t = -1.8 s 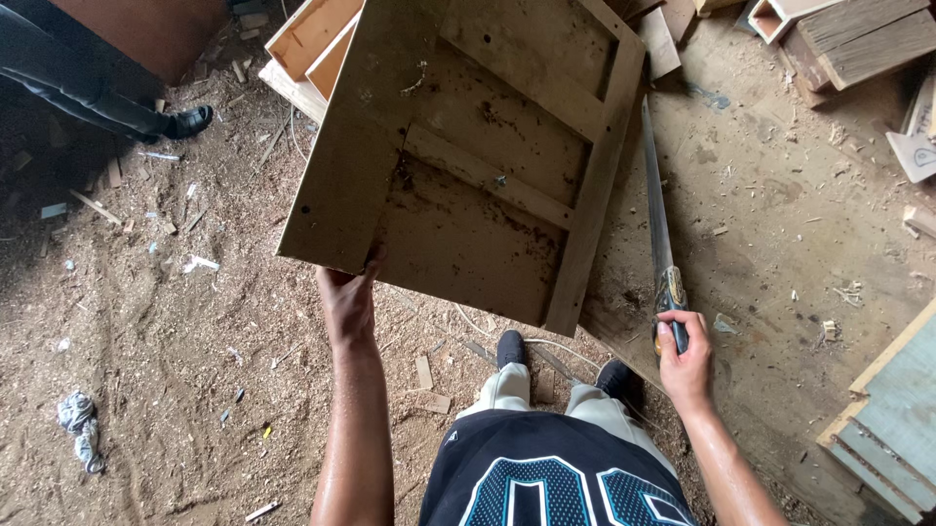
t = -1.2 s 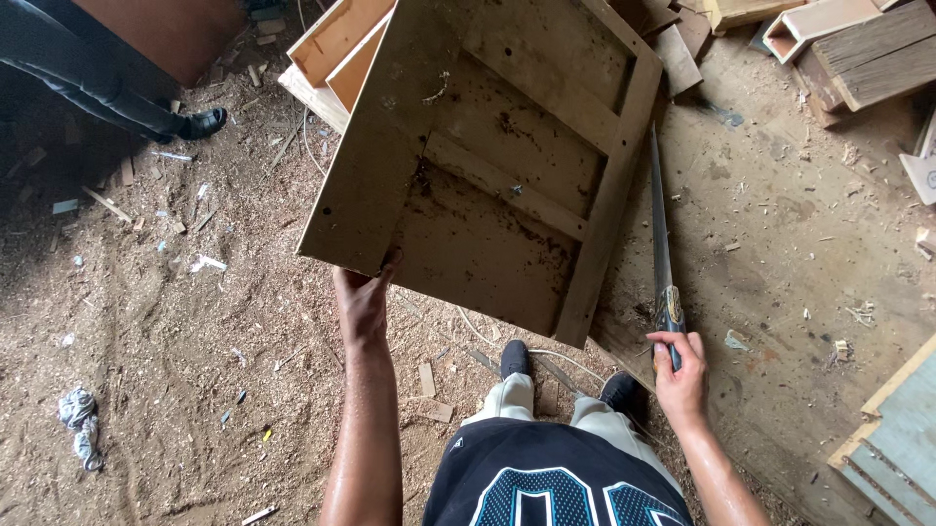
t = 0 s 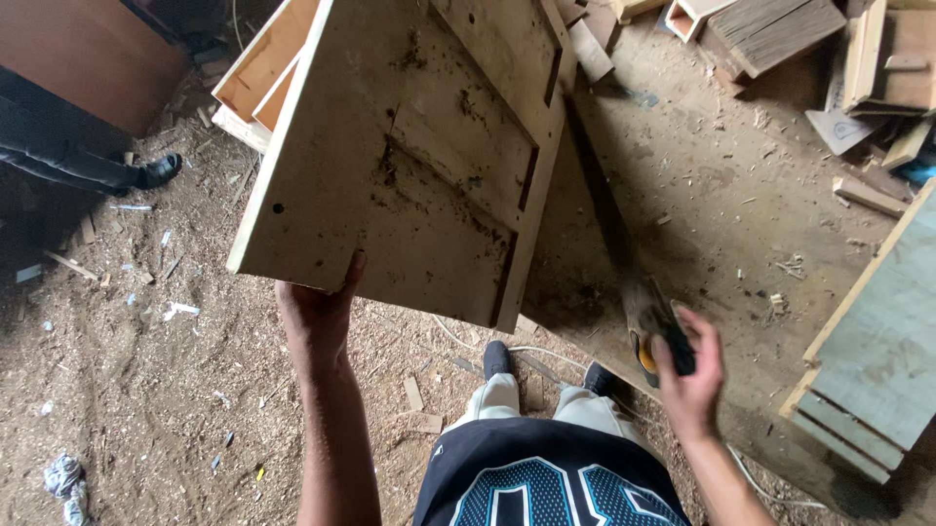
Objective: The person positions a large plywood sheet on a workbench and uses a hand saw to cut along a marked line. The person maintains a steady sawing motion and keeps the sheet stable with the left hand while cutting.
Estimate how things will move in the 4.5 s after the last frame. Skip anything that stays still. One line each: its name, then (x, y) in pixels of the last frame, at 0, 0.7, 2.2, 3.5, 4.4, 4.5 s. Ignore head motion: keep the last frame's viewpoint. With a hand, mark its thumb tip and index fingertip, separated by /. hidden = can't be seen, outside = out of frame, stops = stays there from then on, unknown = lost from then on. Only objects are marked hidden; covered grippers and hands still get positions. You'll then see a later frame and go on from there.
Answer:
large pale green plywood panel: (417, 153) (447, 134) (546, 213) stops
hand saw with black and yellow handle: (622, 256) (692, 147) (702, 296) (748, 289) (738, 300) (740, 293)
left hand: (363, 260)/(331, 236) (374, 270)/(367, 248) (508, 380)/(558, 363) (457, 344)/(452, 340) (474, 336)/(472, 337) (472, 338)/(471, 341)
right hand: (658, 337)/(681, 313) (720, 270)/(718, 267) (686, 331)/(692, 323) (792, 343)/(796, 326) (740, 356)/(765, 351) (732, 362)/(761, 358)

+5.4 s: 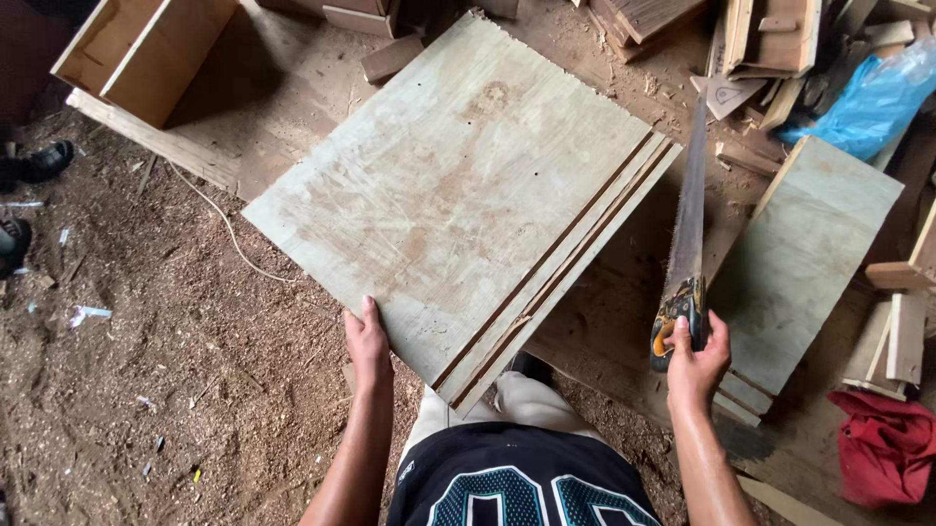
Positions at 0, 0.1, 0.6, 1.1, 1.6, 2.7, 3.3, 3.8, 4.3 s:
large pale green plywood panel: (465, 205) (468, 204) (478, 202) (472, 197) (459, 195) (470, 197) (471, 194) (465, 167) (404, 133)
hand saw with black and yellow handle: (686, 248) (685, 246) (677, 133) (668, 95) (654, 116) (614, 165) (549, 155) (400, 142) hidden
left hand: (365, 298)/(368, 301) (372, 300)/(373, 304) (387, 309)/(376, 313) (388, 319)/(372, 332) (359, 297)/(351, 303) (481, 362)/(498, 306) (452, 361)/(478, 312) (401, 319)/(420, 254) (336, 223)/(355, 155)
right hand: (678, 317)/(698, 306) (678, 313)/(698, 302) (667, 226)/(670, 216) (619, 195)/(652, 157) (604, 219)/(633, 178) (539, 308)/(545, 251) (544, 310)/(525, 269) (508, 234)/(504, 198) unknown

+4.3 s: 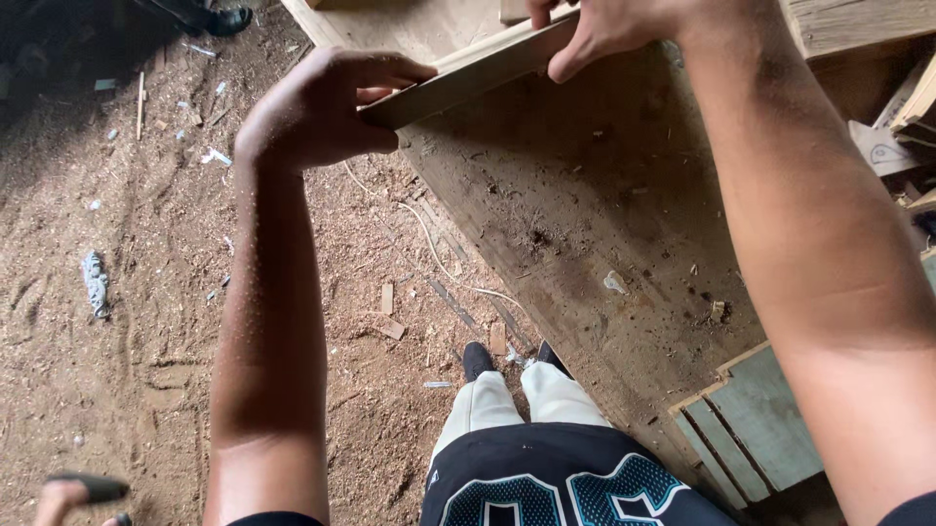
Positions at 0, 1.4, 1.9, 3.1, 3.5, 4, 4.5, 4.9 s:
large pale green plywood panel: (490, 61) (543, 192) (551, 179) (550, 165) (552, 166) (551, 187) (547, 203) (547, 198)
hand saw with black and yellow handle: hidden (498, 216) (520, 206) (553, 197) (515, 179) (479, 204) (468, 225) (456, 217)
left hand: (394, 143)/(431, 73) (502, 323)/(515, 324) (538, 343)/(529, 325) (449, 120)/(426, 98) (421, 253)/(438, 266) (438, 298)/(456, 302) (411, 293)/(421, 300) (413, 263)/(416, 266)

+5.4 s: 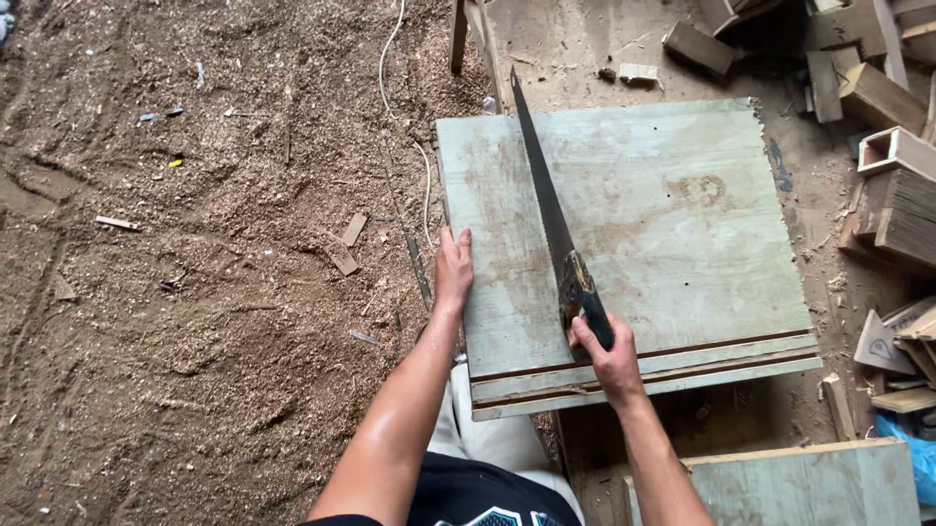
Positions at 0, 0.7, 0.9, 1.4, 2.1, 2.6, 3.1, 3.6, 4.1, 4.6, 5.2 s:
large pale green plywood panel: (622, 256) (623, 243) (619, 242) (621, 244) (624, 254) (611, 238) (617, 256) (616, 249) (611, 251) (606, 247) (617, 253)
hand saw with black and yellow handle: (554, 226) (548, 219) (547, 218) (549, 213) (552, 216) (544, 204) (557, 241) (557, 230) (542, 169) (546, 202) (533, 168)
right hand: (570, 319)/(577, 322) (561, 310)/(560, 323) (562, 307)/(561, 322) (569, 308)/(569, 325) (563, 304)/(565, 327) (570, 296)/(579, 325) (580, 294)/(590, 325) (579, 294)/(588, 323) (565, 246)/(572, 265) (568, 289)/(578, 308) (555, 254)/(565, 270)

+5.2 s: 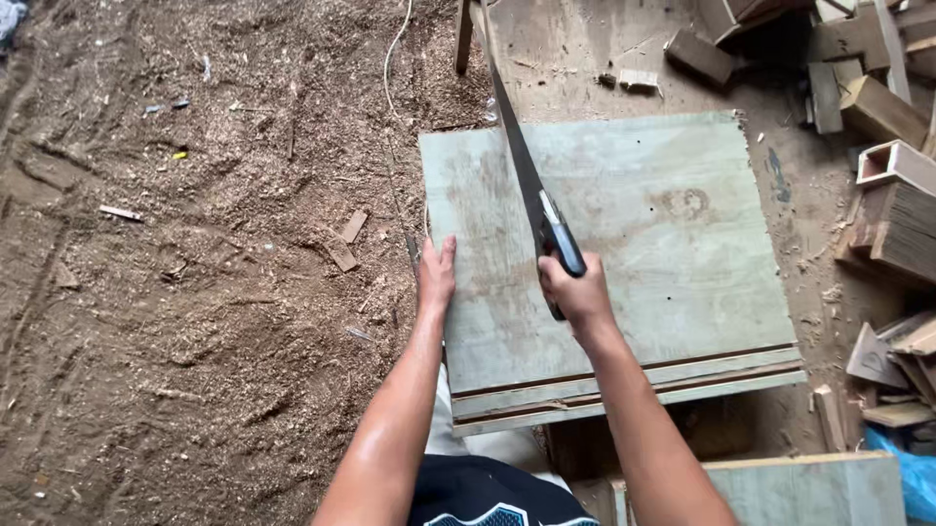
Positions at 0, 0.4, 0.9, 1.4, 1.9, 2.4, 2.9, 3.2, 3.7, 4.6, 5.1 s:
hand saw with black and yellow handle: (528, 183) (533, 177) (522, 164) (526, 172) (538, 175) (548, 190) (541, 202) (516, 158) (518, 142) (531, 189) (531, 200)
right hand: (545, 269)/(554, 286) (553, 264)/(566, 283) (540, 257)/(547, 274) (544, 261)/(553, 281) (559, 256)/(570, 272) (565, 272)/(573, 286) (550, 302)/(559, 318) (537, 247)/(543, 265) (544, 227)/(556, 244) (553, 269)/(562, 283) (553, 285)/(561, 297)

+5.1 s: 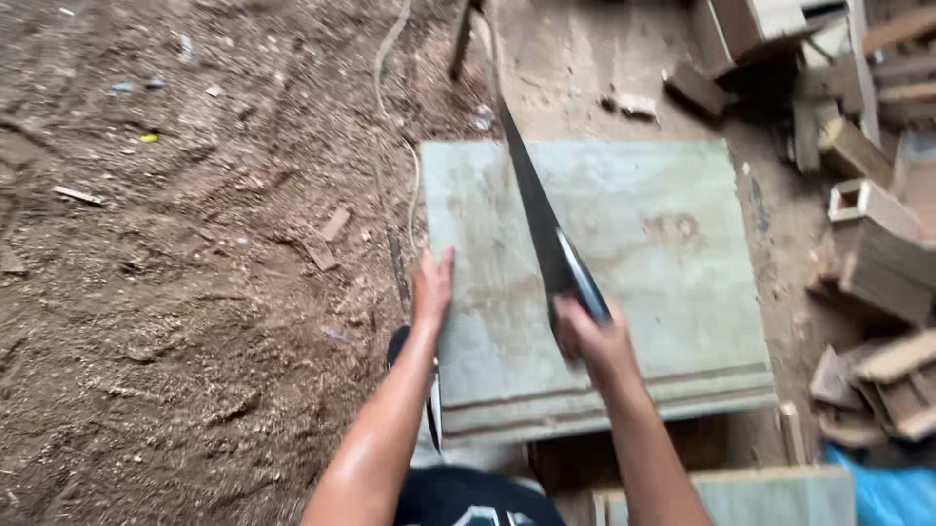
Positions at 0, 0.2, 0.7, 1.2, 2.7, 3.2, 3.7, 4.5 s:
hand saw with black and yellow handle: (541, 219) (534, 188) (530, 187) (531, 163) (522, 162) (518, 162) (525, 190) (563, 278)
right hand: (560, 304)/(568, 317) (550, 265)/(563, 285) (544, 265)/(554, 278) (553, 244)/(558, 256) (543, 242)/(554, 257) (536, 234)/(545, 248) (538, 262)/(549, 275) (573, 359)/(584, 373)

